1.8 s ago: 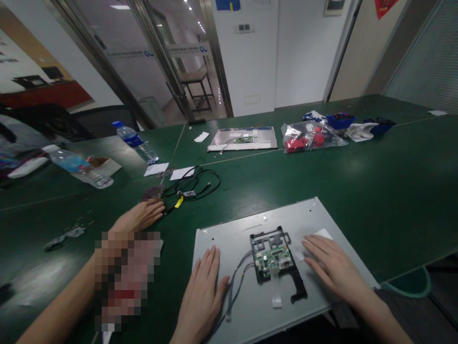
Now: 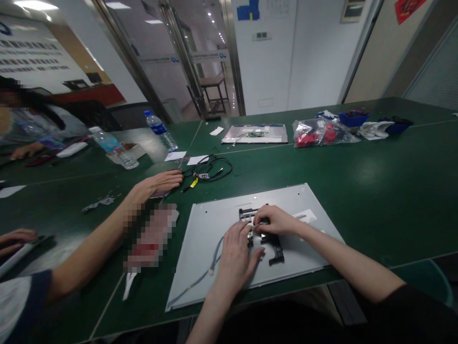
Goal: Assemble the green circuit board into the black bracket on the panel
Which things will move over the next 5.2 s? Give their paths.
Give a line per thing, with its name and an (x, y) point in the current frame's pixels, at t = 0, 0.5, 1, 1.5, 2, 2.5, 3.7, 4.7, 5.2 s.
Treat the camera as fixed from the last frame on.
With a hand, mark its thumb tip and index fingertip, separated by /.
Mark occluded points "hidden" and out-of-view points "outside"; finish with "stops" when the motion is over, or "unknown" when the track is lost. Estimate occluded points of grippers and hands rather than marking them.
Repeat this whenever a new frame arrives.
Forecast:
left hand: (259, 246)/(254, 229) (264, 263)/(264, 259) (260, 256)/(265, 246) (260, 258)/(265, 256) (258, 257)/(263, 251) (259, 256)/(262, 252) (260, 256)/(263, 247) stops

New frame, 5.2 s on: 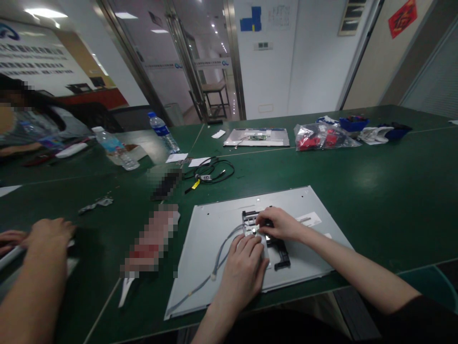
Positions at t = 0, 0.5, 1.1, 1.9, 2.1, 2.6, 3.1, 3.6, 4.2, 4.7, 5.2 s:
right hand: (261, 231)/(257, 227) (261, 228)/(258, 225) (262, 230)/(257, 229) (261, 228)/(257, 226) (261, 228)/(257, 227) (262, 228)/(258, 227) (262, 228)/(257, 226) (262, 228)/(257, 226) (271, 208)/(268, 206) (262, 231)/(259, 232) (261, 230)/(257, 227)

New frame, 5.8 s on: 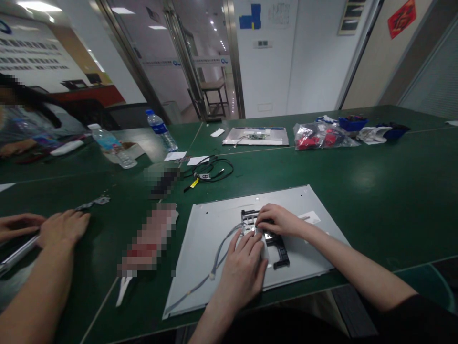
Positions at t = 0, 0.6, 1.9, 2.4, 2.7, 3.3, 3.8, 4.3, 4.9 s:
left hand: (265, 259)/(269, 244) (265, 259)/(269, 252) stops

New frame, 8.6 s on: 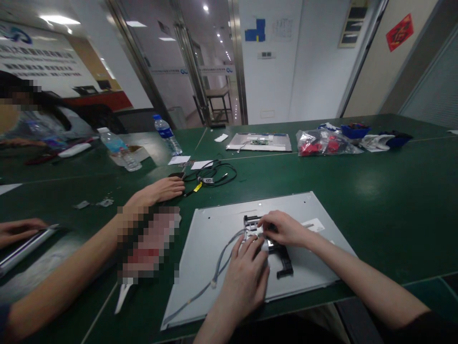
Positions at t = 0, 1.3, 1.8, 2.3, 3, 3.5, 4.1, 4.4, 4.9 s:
left hand: (267, 266)/(271, 260) (264, 265)/(269, 260) (263, 265)/(269, 259) (263, 264)/(269, 257) (262, 264)/(268, 256) (262, 266)/(268, 258) (264, 267)/(269, 259) (263, 266)/(268, 255) (265, 267)/(272, 251)

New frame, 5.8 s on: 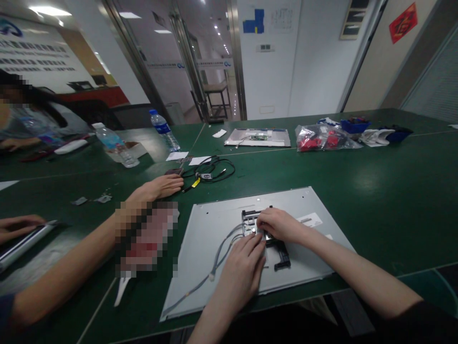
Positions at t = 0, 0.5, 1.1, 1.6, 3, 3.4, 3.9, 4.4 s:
left hand: (261, 258)/(270, 243) (262, 259)/(269, 247) (262, 259)/(267, 247) (262, 258)/(268, 249) (258, 254)/(266, 253) (261, 257)/(267, 251) (262, 263)/(268, 255) (267, 265)/(267, 257)

